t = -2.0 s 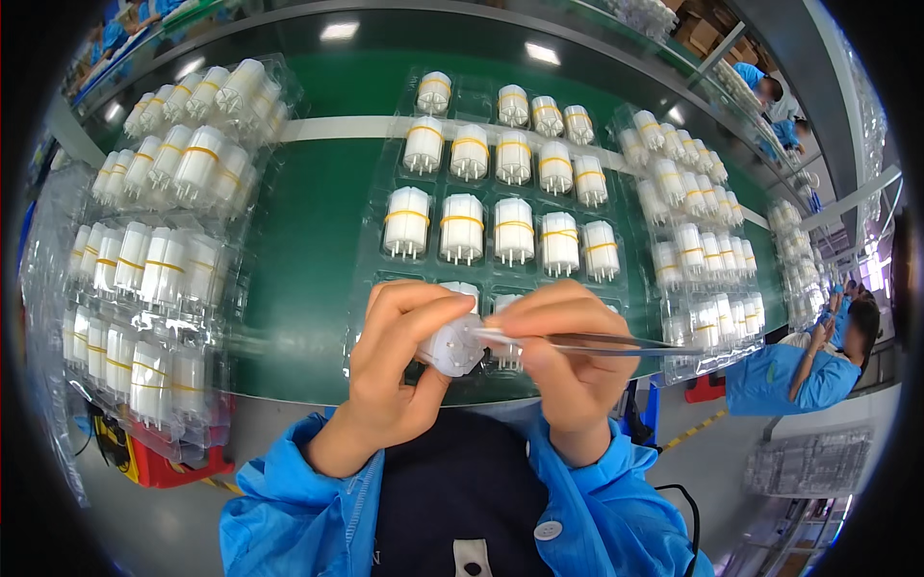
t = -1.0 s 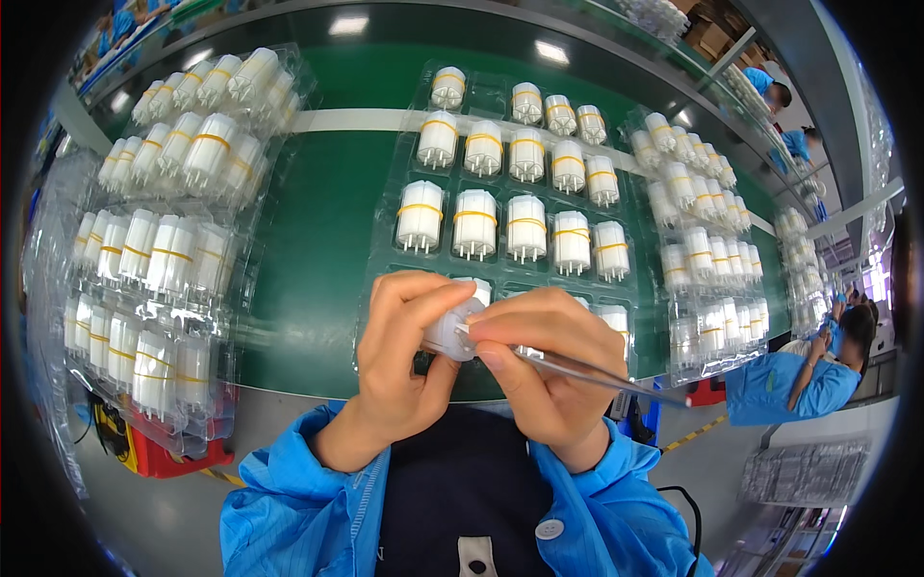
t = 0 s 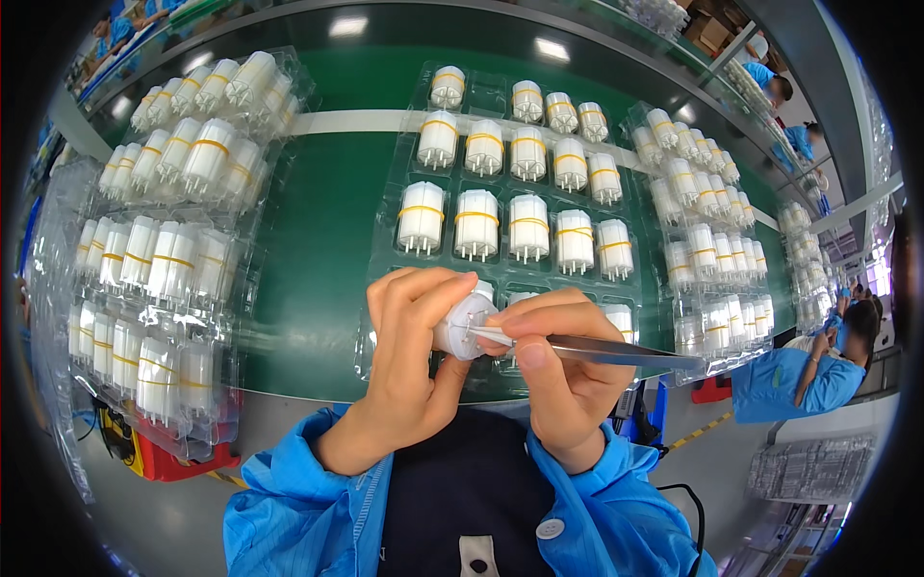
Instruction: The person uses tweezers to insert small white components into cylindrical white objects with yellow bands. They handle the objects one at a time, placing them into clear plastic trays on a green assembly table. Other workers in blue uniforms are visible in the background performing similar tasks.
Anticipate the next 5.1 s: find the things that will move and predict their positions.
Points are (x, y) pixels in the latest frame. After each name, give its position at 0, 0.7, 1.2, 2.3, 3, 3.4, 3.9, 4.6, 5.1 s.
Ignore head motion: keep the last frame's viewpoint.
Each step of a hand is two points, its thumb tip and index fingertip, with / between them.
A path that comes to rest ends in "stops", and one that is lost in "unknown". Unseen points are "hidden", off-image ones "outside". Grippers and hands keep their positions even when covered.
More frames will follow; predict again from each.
metal tweezers with white tips: (585, 349) (580, 358) (598, 353) (589, 346) (619, 340) (614, 352) (582, 348) (585, 343) (581, 350)
left hand: (467, 344)/(474, 276) (467, 346)/(477, 279) (465, 357)/(484, 276) (464, 372)/(485, 280) (465, 353)/(466, 296) (478, 350)/(472, 264) (475, 339)/(466, 278) stops
right hand: (513, 345)/(512, 323) (502, 351)/(504, 333) (527, 362)/(529, 330) (513, 348)/(515, 331) (534, 354)/(531, 324) (538, 350)/(538, 322) (508, 345)/(511, 320) stops

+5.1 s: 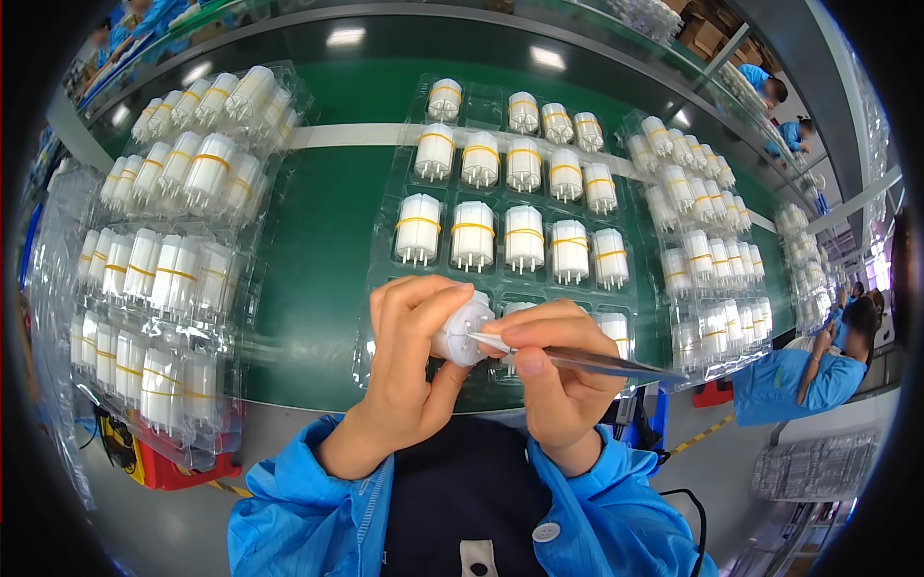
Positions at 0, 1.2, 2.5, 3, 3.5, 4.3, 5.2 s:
white cylinder with yellow band: (463, 330) (466, 332) (468, 334) (468, 331) (465, 344) (467, 360) (455, 340)
metal tweezers with white tips: (576, 359) (578, 358) (580, 356) (580, 354) (604, 349) (592, 346) (581, 362)
left hand: (466, 351)/(468, 291) (473, 355)/(471, 287) (471, 356)/(477, 287) (470, 354)/(475, 284) (467, 371)/(479, 289) (482, 397)/(483, 313) (478, 362)/(457, 297)
right hand: (508, 354)/(508, 333) (516, 356)/(509, 335) (517, 354)/(514, 335) (507, 350)/(507, 334) (538, 363)/(534, 335) (512, 355)/(510, 338) (509, 370)/(514, 327)

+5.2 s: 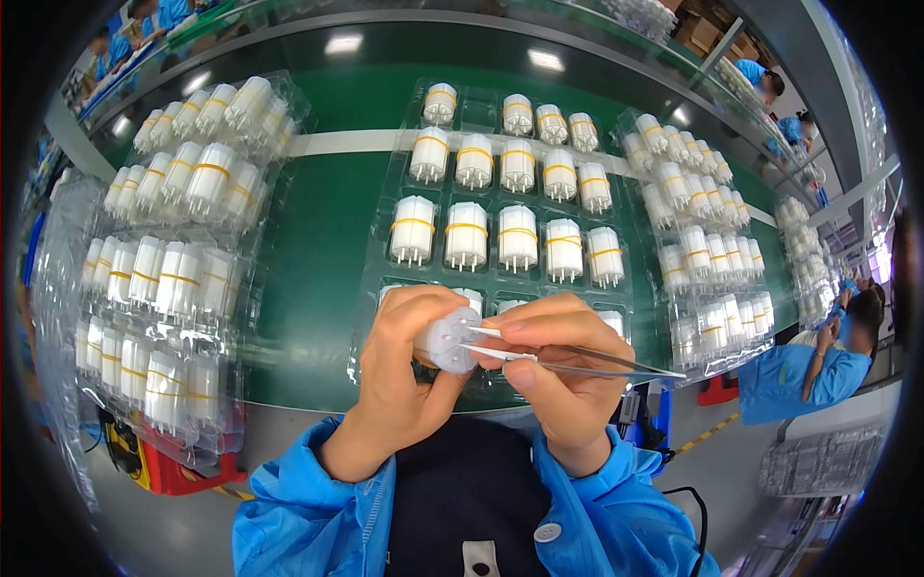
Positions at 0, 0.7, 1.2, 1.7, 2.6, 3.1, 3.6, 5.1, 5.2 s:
white cylinder with yellow band: (450, 339) (457, 332) (461, 328) (460, 327) (469, 361) (467, 354) (461, 345) (473, 339) (473, 339)
metal tweezers with white tips: (573, 358) (570, 355) (569, 355) (570, 364) (596, 356) (595, 385) (595, 368) stops
right hand: (502, 367)/(506, 324) (496, 349)/(496, 327) (494, 349)/(493, 333) (483, 349)/(482, 332) (520, 365)/(520, 344) (505, 355)/(500, 339) (517, 365)/(517, 348) (522, 366)/(525, 336) (521, 366)/(524, 336)

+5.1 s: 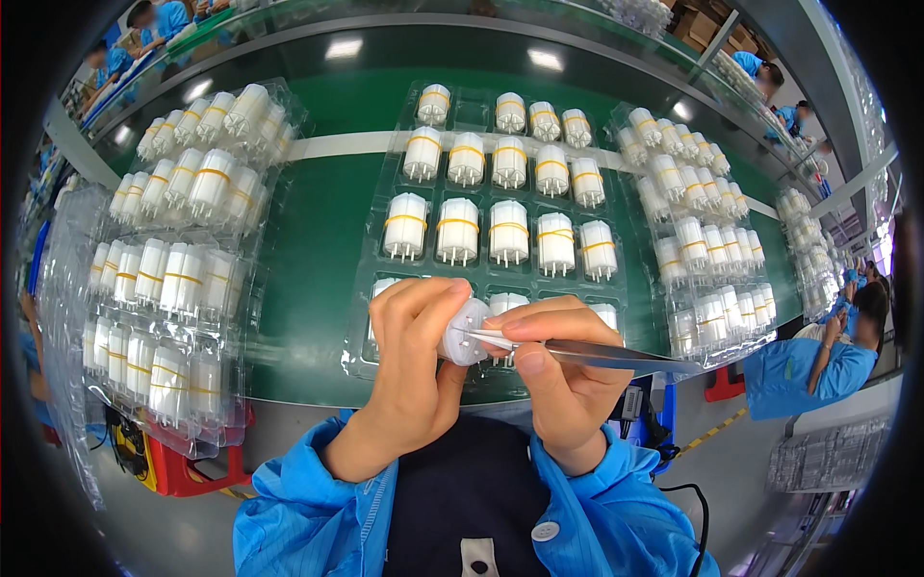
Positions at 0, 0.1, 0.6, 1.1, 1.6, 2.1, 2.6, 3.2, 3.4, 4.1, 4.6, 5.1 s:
metal tweezers with white tips: (582, 352) (581, 353) (576, 349) (578, 348) (577, 356) (585, 358) (581, 347) (581, 354) (582, 355) (557, 352) (607, 318) (597, 348)
right hand: (508, 356)/(510, 326) (507, 356)/(509, 326) (510, 353)/(507, 328) (515, 346)/(511, 326) (505, 351)/(506, 332) (508, 361)/(507, 344) (502, 356)/(498, 334) (509, 361)/(508, 336) (511, 362)/(510, 340) (498, 347)/(497, 331) (565, 328)/(553, 298) (521, 348)/(523, 318)

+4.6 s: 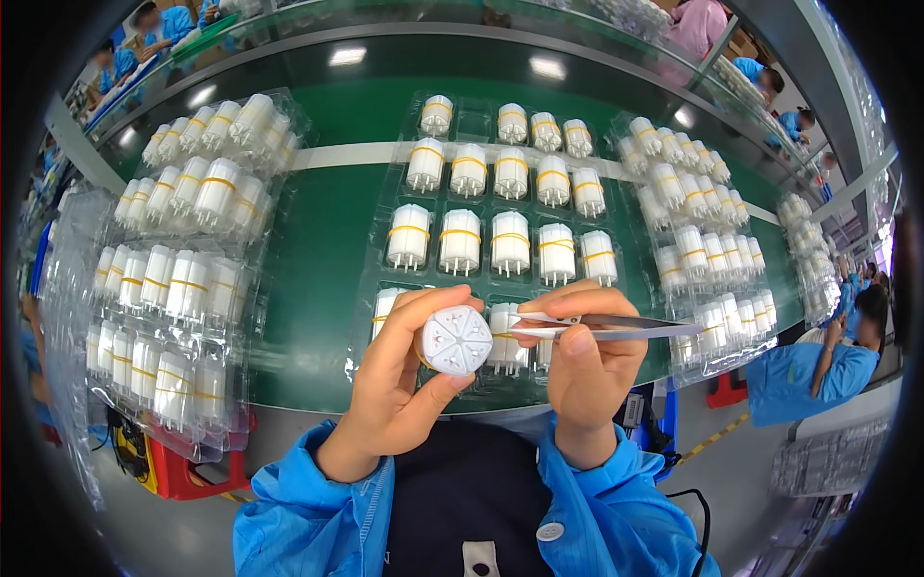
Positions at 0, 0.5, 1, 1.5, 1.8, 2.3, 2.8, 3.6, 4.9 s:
white cylinder with yellow band: (453, 340) (467, 351) (468, 361) (462, 351) (450, 333) (472, 338) (474, 99) hidden hidden
white cylinder with yellow band: (511, 123) (511, 123) (511, 123) (511, 123) (511, 123) (511, 123) (511, 123) (511, 123) (547, 75)
metal tweezers with white tips: (605, 327) (594, 357) (585, 360) (612, 332) (632, 326) (663, 326) (666, 335) (659, 342) (633, 386)
left hand: (473, 377)/(463, 290) (484, 391)/(476, 302) (483, 394)/(480, 307) (481, 384)/(467, 296) (477, 370)/(439, 271) (503, 363)/(478, 281) (474, 117)/(471, 85) (505, 119)/(492, 106) (537, 105)/(527, 56)
right hand: (564, 337)/(552, 308) (520, 357)/(522, 328) (508, 359)/(506, 336) (542, 340)/(544, 313) (600, 324)/(592, 296) (638, 323)/(631, 301) (633, 320)/(636, 309) (623, 330)/(626, 315) (601, 356)/(617, 342)

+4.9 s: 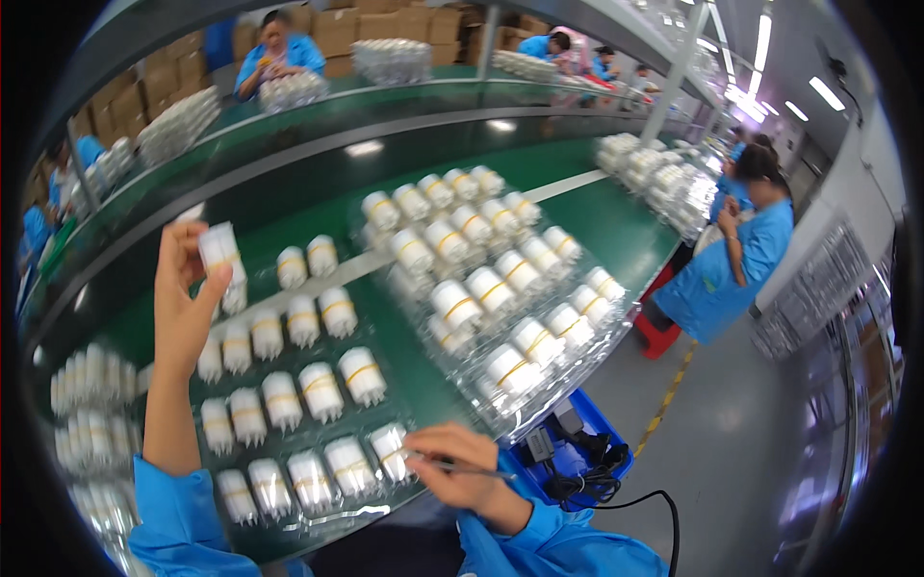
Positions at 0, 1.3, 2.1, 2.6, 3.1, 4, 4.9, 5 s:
white cylinder with yellow band: (221, 252) (298, 516) (295, 511) (292, 511) (293, 509) (296, 514) (287, 511) (288, 510)
metal tweezers with white tips: (459, 466) (329, 536) (323, 529) (332, 531) (332, 530) (319, 515) (325, 531) (338, 542)
left hand: (234, 278)/(213, 235) (305, 539)/(265, 495) (302, 535)/(262, 490) (298, 533)/(261, 489) (296, 530)/(263, 487) (304, 541)/(263, 481) (298, 540)/(257, 478) (297, 537)/(258, 479)
right hand: (411, 454)/(414, 439) (294, 539)/(276, 525) (296, 538)/(283, 525) (297, 540)/(281, 532) (295, 537)/(279, 530) (294, 539)/(274, 526) (295, 543)/(281, 537) (292, 543)/(278, 540)

